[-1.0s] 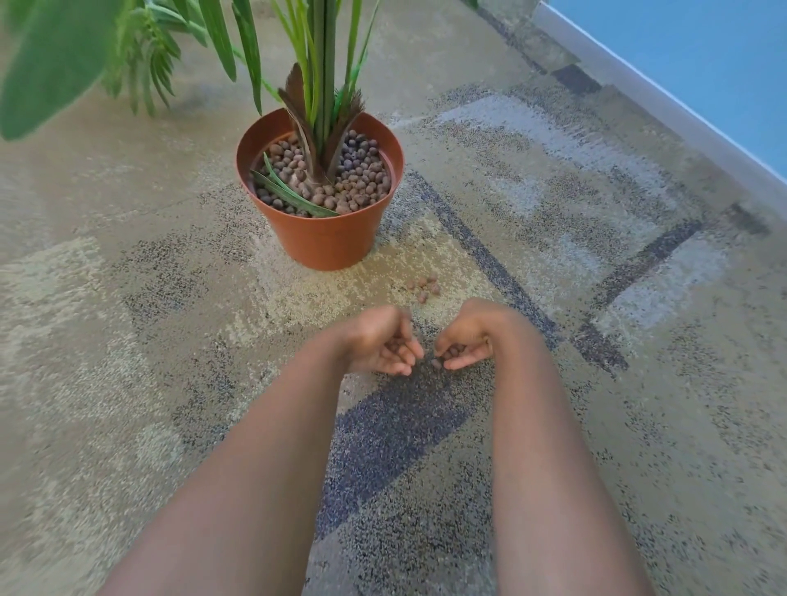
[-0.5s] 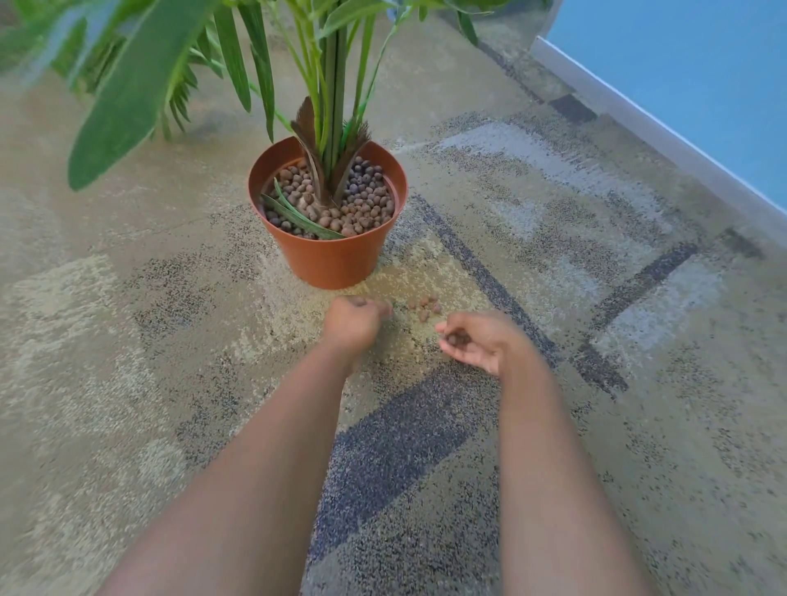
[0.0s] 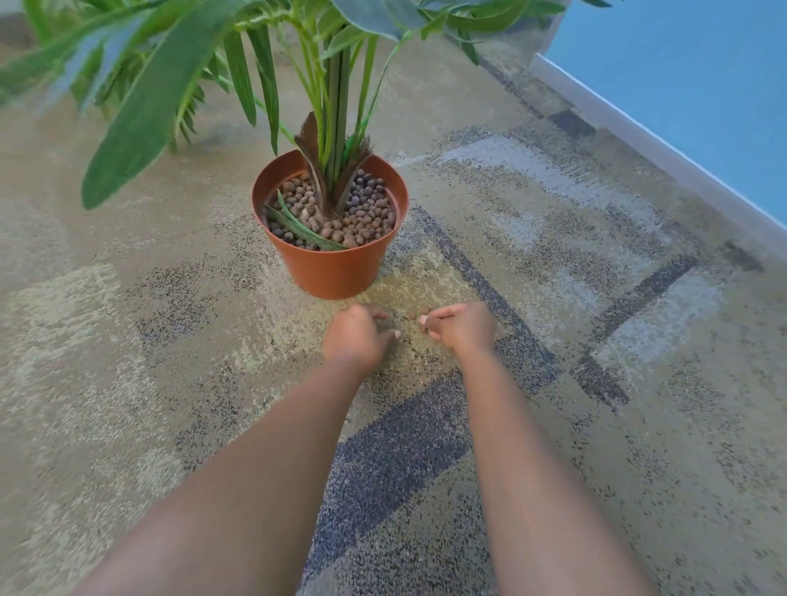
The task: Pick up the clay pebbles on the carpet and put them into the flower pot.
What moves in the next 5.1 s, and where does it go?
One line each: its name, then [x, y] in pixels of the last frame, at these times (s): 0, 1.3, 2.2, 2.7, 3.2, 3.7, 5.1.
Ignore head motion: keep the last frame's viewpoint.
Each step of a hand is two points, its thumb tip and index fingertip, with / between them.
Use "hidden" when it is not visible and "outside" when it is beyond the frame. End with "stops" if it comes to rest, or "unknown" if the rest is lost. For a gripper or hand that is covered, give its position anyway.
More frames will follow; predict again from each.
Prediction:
handful of brown clay pebbles: hidden [391, 344] [366, 349] [347, 353] hidden hidden hidden
left hand: [397, 330]/[386, 315] [411, 345]/[411, 362] [364, 332]/[380, 335] [352, 330]/[365, 330] [413, 367]/[401, 357] [439, 386]/[437, 362] [237, 127]/[287, 171]
right hand: [422, 323]/[426, 320] [461, 326]/[462, 325] [443, 324]/[446, 316] [418, 307]/[424, 304] [440, 338]/[438, 336] [457, 359]/[459, 349] [474, 325]/[466, 318]

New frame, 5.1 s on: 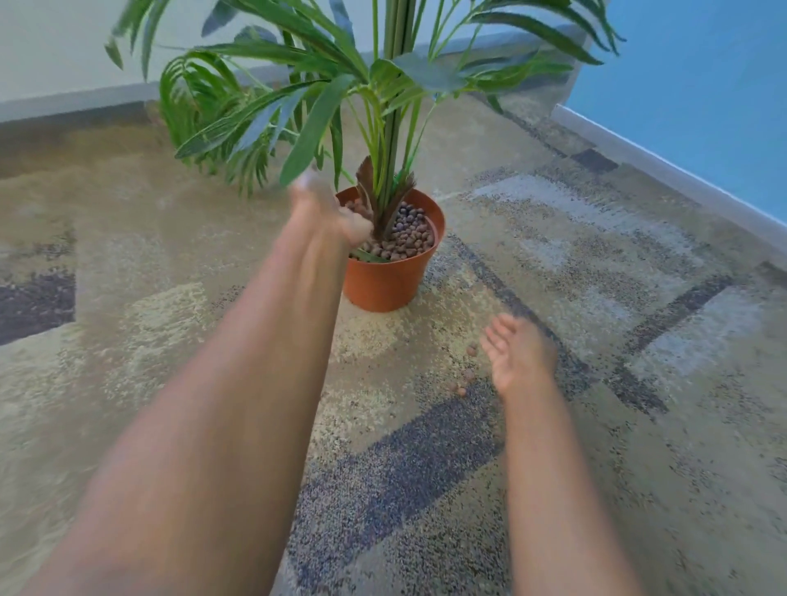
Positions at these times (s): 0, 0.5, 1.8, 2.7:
left hand: [321, 164]/[351, 199] [404, 355]/[407, 350] [435, 367]/[440, 356] [344, 231]/[336, 219]
right hand: [507, 326]/[500, 323] [471, 385]/[478, 377] [488, 360]/[494, 343] [469, 331]/[469, 335]

